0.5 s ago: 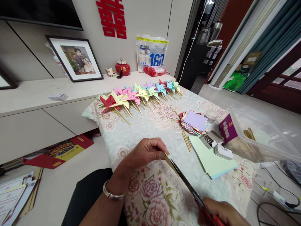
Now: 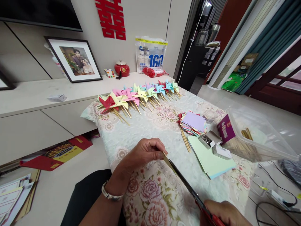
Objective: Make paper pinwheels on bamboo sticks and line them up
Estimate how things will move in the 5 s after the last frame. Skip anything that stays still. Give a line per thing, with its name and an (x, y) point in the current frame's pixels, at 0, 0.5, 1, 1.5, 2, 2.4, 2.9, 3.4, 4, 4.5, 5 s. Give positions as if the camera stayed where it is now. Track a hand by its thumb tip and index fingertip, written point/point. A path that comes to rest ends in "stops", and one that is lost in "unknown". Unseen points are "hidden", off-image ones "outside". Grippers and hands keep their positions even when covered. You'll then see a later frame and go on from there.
pale yellow paper square: (168, 163) (167, 149) (162, 143) (163, 134) (161, 135) (161, 134) (164, 137) (166, 138) (164, 139) (162, 139) (160, 138)
left hand: (168, 157)/(166, 156) (163, 144)/(161, 144) (161, 138)/(158, 139) (161, 133)/(160, 128) (159, 135)/(158, 130) (160, 135)/(160, 130) (163, 139)/(163, 134) (163, 136)/(164, 135) (163, 139)/(163, 135) (160, 139)/(162, 134) (160, 138)/(160, 134)

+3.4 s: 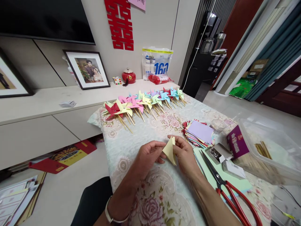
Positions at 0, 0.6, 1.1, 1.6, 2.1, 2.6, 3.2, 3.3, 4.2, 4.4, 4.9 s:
pale yellow paper square: (170, 150) (168, 151) (165, 151) (163, 150) (169, 152) (162, 147) (162, 146) (162, 146) (164, 148) stops
left hand: (166, 148)/(167, 146) (167, 151)/(166, 147) (163, 151)/(165, 145) (163, 150)/(164, 146) (167, 155)/(167, 150) (163, 146)/(160, 151) (160, 143)/(160, 149) (160, 143)/(160, 149) (163, 145)/(161, 154) (163, 146)/(161, 154) (166, 148)/(164, 152)
right hand: (169, 146)/(168, 138) (167, 144)/(168, 139) (169, 141)/(167, 138) (172, 143)/(170, 135) (168, 145)/(169, 141) (171, 140)/(168, 141) (169, 146)/(167, 139) (169, 147)/(167, 139) (167, 147)/(167, 138) stops

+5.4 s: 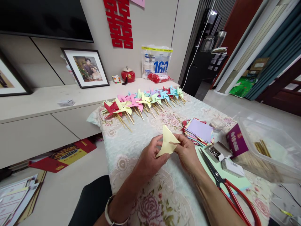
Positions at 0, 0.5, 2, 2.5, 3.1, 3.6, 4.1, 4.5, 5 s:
pale yellow paper square: (167, 143) (166, 141) (161, 147) (161, 148) (160, 144) (163, 152) (159, 148) (159, 146) (153, 139)
left hand: (170, 154)/(164, 135) (166, 148)/(163, 138) (164, 147)/(165, 143) (165, 147)/(165, 142) (160, 142)/(160, 139) (165, 149)/(167, 142) (162, 145)/(162, 141) (161, 145)/(162, 140) (157, 139)/(156, 135)
right hand: (168, 144)/(168, 137) (167, 144)/(167, 136) (166, 148)/(164, 139) (166, 146)/(165, 138) (165, 146)/(164, 138) (167, 143)/(169, 132) (165, 146)/(166, 134) (166, 143)/(169, 132) (162, 151)/(156, 153)

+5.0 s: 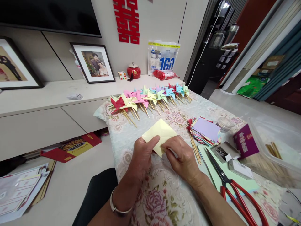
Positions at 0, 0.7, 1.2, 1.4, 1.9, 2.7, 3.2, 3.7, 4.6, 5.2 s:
pale yellow paper square: (160, 135) (162, 134) (163, 137) (162, 135) (163, 135) (164, 136) (164, 136) (163, 136) (167, 150) (170, 143)
left hand: (164, 135)/(162, 132) (164, 138)/(162, 142) (165, 139)/(163, 141) (164, 137)/(163, 138) (165, 139)/(164, 140) (166, 140)/(165, 146) (167, 141)/(165, 146) (164, 140)/(162, 147) (169, 148)/(167, 151) (171, 145)/(170, 140)
right hand: (168, 147)/(162, 149) (165, 147)/(166, 152) (167, 146)/(168, 150) (168, 147)/(165, 146) (165, 147)/(166, 152) (166, 146)/(169, 150) (167, 146)/(168, 151) (168, 145)/(171, 149) (170, 151)/(170, 131) (171, 144)/(174, 128)

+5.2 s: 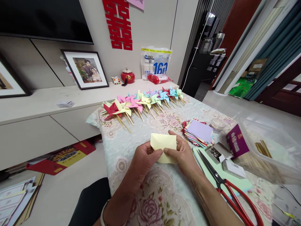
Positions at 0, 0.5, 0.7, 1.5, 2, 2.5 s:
pale yellow paper square: (164, 147) (163, 147) (160, 147) (151, 143) (155, 144) (155, 146)
left hand: (165, 150)/(164, 145) (161, 150)/(162, 146) (162, 149)/(162, 143) (153, 144)/(156, 140) (158, 149)/(159, 145) (158, 150)/(159, 147)
right hand: (164, 149)/(168, 131) (162, 148)/(167, 133) (163, 148)/(166, 134) (161, 153)/(156, 155) (160, 154)/(163, 158) (160, 153)/(163, 157)

